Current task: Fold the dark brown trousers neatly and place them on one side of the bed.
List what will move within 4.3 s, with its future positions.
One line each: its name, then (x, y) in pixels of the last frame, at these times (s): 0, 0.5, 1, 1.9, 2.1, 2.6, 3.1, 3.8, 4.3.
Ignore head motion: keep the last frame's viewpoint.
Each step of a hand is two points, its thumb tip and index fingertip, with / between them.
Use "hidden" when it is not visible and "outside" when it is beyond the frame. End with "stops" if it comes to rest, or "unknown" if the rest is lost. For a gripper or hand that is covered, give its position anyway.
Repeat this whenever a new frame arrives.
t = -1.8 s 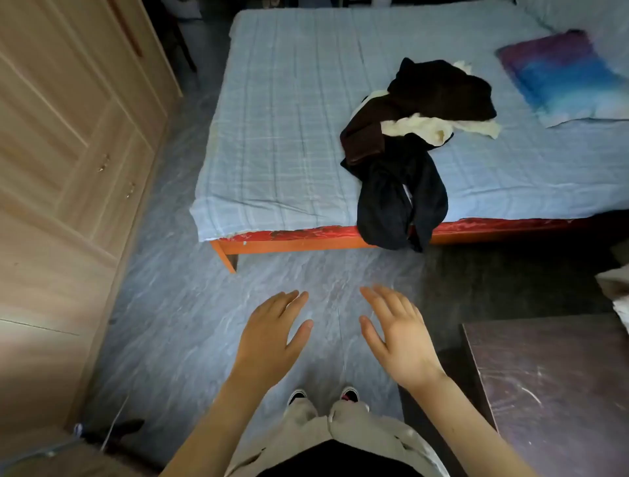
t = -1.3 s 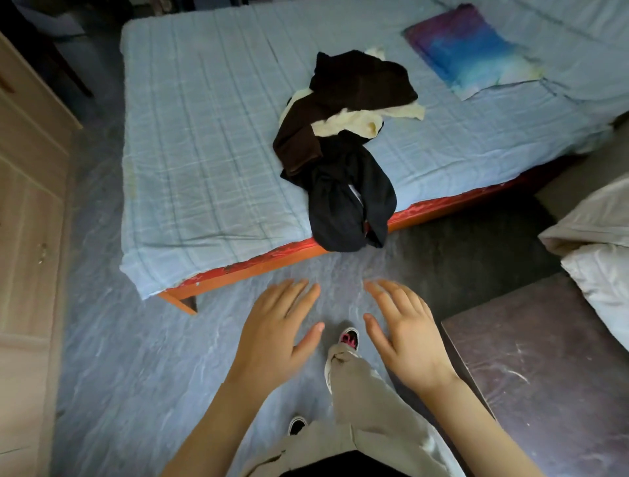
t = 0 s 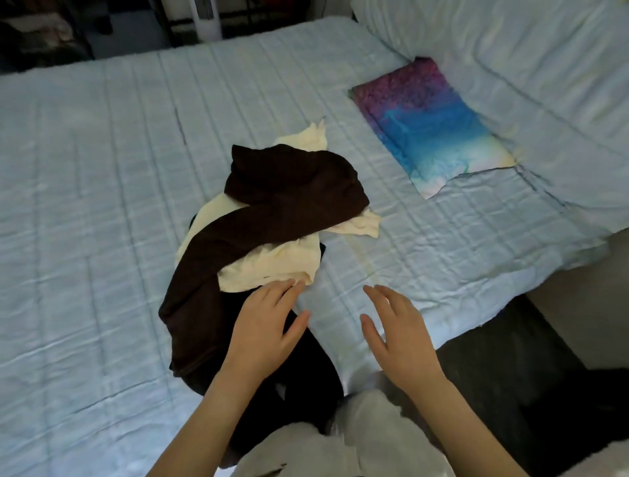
dark brown trousers: (270, 214) (270, 214) (270, 214) (319, 165) (312, 140) (238, 222) outside outside outside
left hand: (307, 309)/(302, 286) (291, 195)/(279, 186) (310, 159)/(300, 143) (300, 135)/(306, 134) (279, 109)/(286, 111) (58, 185)/(74, 178) unknown
right hand: (365, 316)/(368, 290) (325, 190)/(322, 177) (320, 176)/(325, 164) (343, 144)/(344, 125) (338, 115)/(340, 88) (211, 112)/(178, 48) unknown

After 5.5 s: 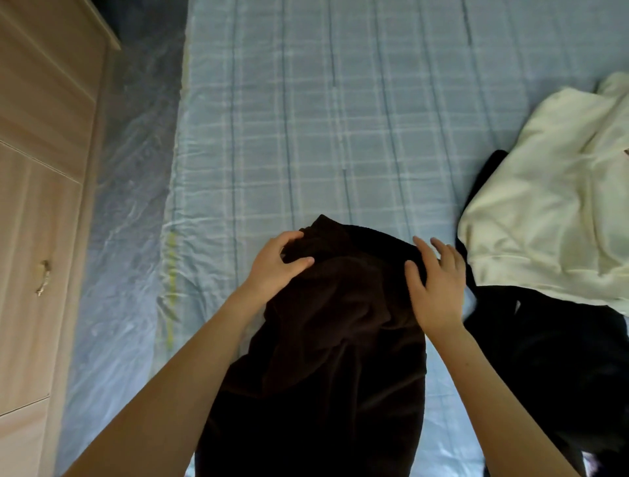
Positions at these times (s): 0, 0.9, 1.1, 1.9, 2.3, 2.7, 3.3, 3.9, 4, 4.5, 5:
dark brown trousers: (329, 369) (339, 215) (326, 223) (324, 242) (315, 286) (343, 326) (371, 351) (367, 365) (368, 371) (360, 355) (360, 355)
left hand: (313, 259)/(305, 234) (266, 92)/(249, 97) (284, 125)/(265, 101) (301, 200)/(302, 180) (335, 353)/(326, 317) (349, 397)/(348, 359) outside/(385, 454) outside outside outside (393, 454)/(385, 420)
right hand: (411, 263)/(419, 241) (401, 84)/(422, 93) (376, 114)/(397, 95) (351, 208)/(353, 185) (381, 345)/(390, 316) (407, 403)/(403, 380) outside/(432, 448) outside outside outside (413, 446)/(408, 414)

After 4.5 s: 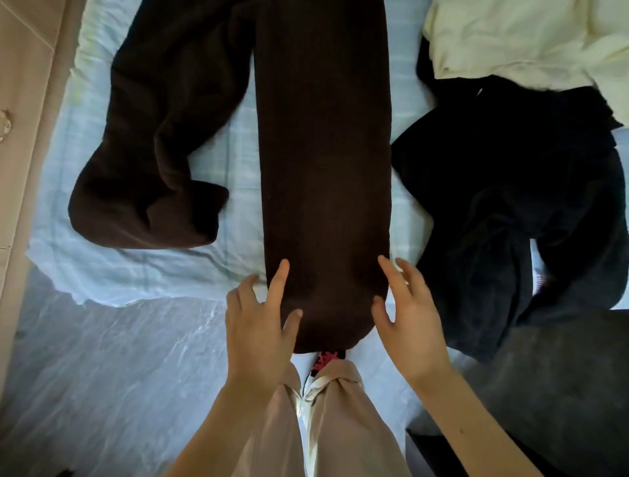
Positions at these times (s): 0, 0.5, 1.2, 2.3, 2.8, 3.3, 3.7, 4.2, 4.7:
dark brown trousers: (285, 123) (285, 123) (256, 74) (217, 143) (234, 158) (252, 133) stops
left hand: (295, 307)/(284, 259) (315, 247)/(311, 215) (131, 176)/(117, 141) (121, 326)/(105, 272) (136, 347)/(115, 298) (148, 304)/(132, 261) (175, 244)/(176, 213) (178, 162)/(183, 135) (167, 56)/(161, 28)
right hand: (379, 296)/(381, 256) (337, 237)/(336, 208) (140, 184)/(149, 132) (169, 331)/(184, 279) (194, 354)/(207, 305) (212, 300)/(218, 261) (212, 238)/(217, 206) (216, 155)/(226, 124) (210, 53)/(211, 16)

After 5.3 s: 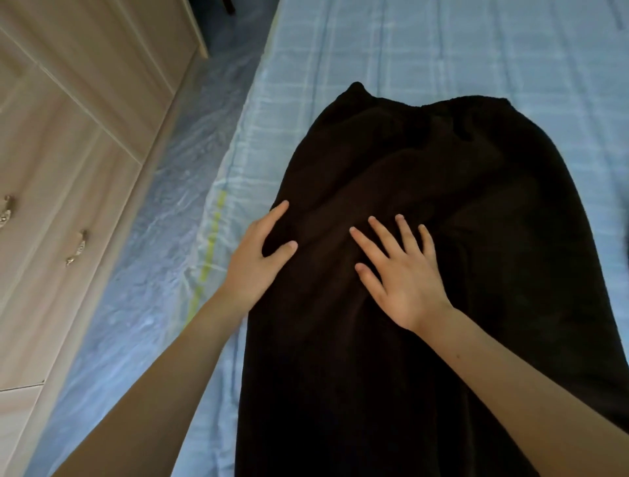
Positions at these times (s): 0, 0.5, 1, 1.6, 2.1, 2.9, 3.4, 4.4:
dark brown trousers: (432, 339) (431, 297) (403, 338) (412, 347) (527, 428) (533, 395) (534, 376) outside
left hand: (296, 241)/(287, 200) (288, 240)/(284, 196) (263, 279)/(274, 229) (279, 280)/(281, 218) (551, 316)/(543, 221) (613, 335)/(605, 274) (501, 380)/(487, 331) outside
right hand: (359, 262)/(357, 228) (347, 252)/(349, 217) (228, 357)/(244, 293) (284, 374)/(268, 310) (522, 473)/(536, 367) (602, 437)/(628, 367) (545, 406)/(553, 352) outside

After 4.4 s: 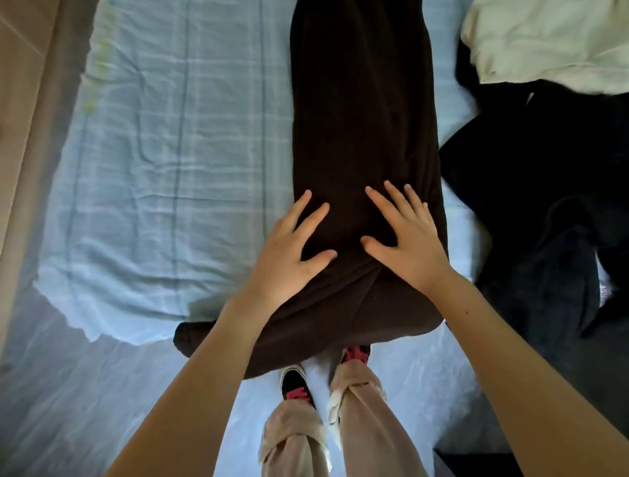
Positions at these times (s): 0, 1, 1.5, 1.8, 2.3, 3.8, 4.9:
dark brown trousers: (359, 167) (387, 191) (394, 201) (398, 217) (392, 266) outside outside
left hand: (333, 250)/(326, 204) (341, 308)/(334, 260) (350, 303)/(336, 253) (366, 339)/(338, 281) (383, 408)/(340, 343) outside outside
right hand: (363, 237)/(368, 187) (435, 288)/(438, 246) (437, 304)/(437, 264) (440, 338)/(442, 289) (438, 435)/(434, 355) outside outside

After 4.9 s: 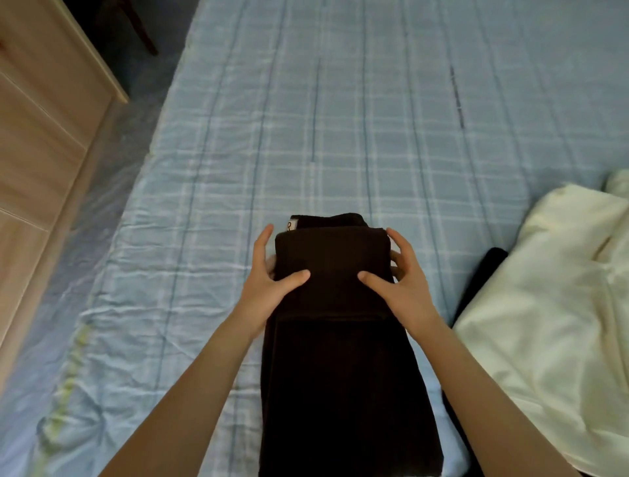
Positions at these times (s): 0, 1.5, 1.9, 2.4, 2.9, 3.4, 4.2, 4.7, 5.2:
dark brown trousers: (339, 344) (339, 345) (339, 348) (345, 366) (344, 375) (340, 358) (340, 358) (338, 358) outside
left hand: (310, 273)/(276, 225) outside/(280, 455) outside/(300, 461) (295, 469)/(281, 414) (319, 348)/(318, 319) (343, 294)/(340, 262) (338, 398)/(332, 357) outside/(289, 476) outside
right hand: (361, 276)/(384, 230) outside/(424, 458) outside/(413, 452) (406, 466)/(439, 430) (400, 345)/(416, 320) (357, 294)/(359, 261) (357, 402)/(377, 362) outside/(415, 459) outside

